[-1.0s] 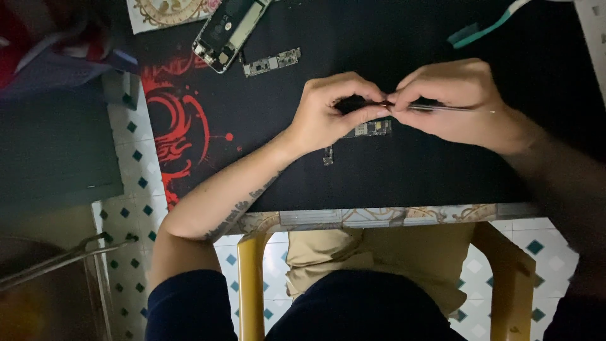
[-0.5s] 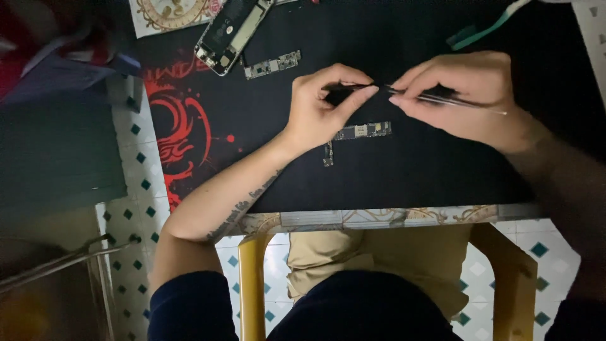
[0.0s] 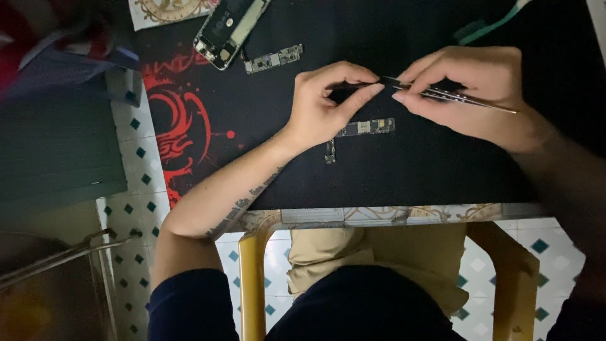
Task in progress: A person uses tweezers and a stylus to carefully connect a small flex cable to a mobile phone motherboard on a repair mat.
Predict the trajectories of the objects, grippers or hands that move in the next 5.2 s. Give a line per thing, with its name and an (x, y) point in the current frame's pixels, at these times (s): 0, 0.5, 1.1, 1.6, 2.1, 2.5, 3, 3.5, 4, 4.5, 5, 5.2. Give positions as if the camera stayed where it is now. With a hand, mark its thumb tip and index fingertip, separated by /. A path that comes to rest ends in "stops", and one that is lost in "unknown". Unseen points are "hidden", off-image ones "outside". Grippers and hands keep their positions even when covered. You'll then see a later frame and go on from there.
silver perforated tweezers: (451, 97) (448, 104) (440, 94) (442, 98) (420, 106) (418, 119) (422, 95) (420, 100) (401, 127) (403, 123) (402, 126) (408, 128)
black stylus: (351, 86) (361, 97) (357, 84) (306, 106) (297, 125) (301, 128) (299, 134) stops
left hand: (380, 90)/(377, 86) (386, 105)/(389, 96) (377, 93)/(380, 86) (337, 104)/(335, 107) (326, 120)/(320, 127) (328, 130)/(321, 134) (323, 138)/(319, 144) (327, 136)/(323, 139) (325, 131)/(326, 134) stops
right hand: (387, 95)/(406, 91) (387, 112)/(401, 101) (390, 109)/(397, 89) (392, 103)/(397, 92) (366, 109)/(373, 107) (369, 127)/(370, 118) (365, 119)/(368, 113) (362, 121)/(365, 116) (356, 130)/(353, 132) (351, 127)/(351, 133) (353, 126)/(354, 131) (357, 125)/(357, 133)

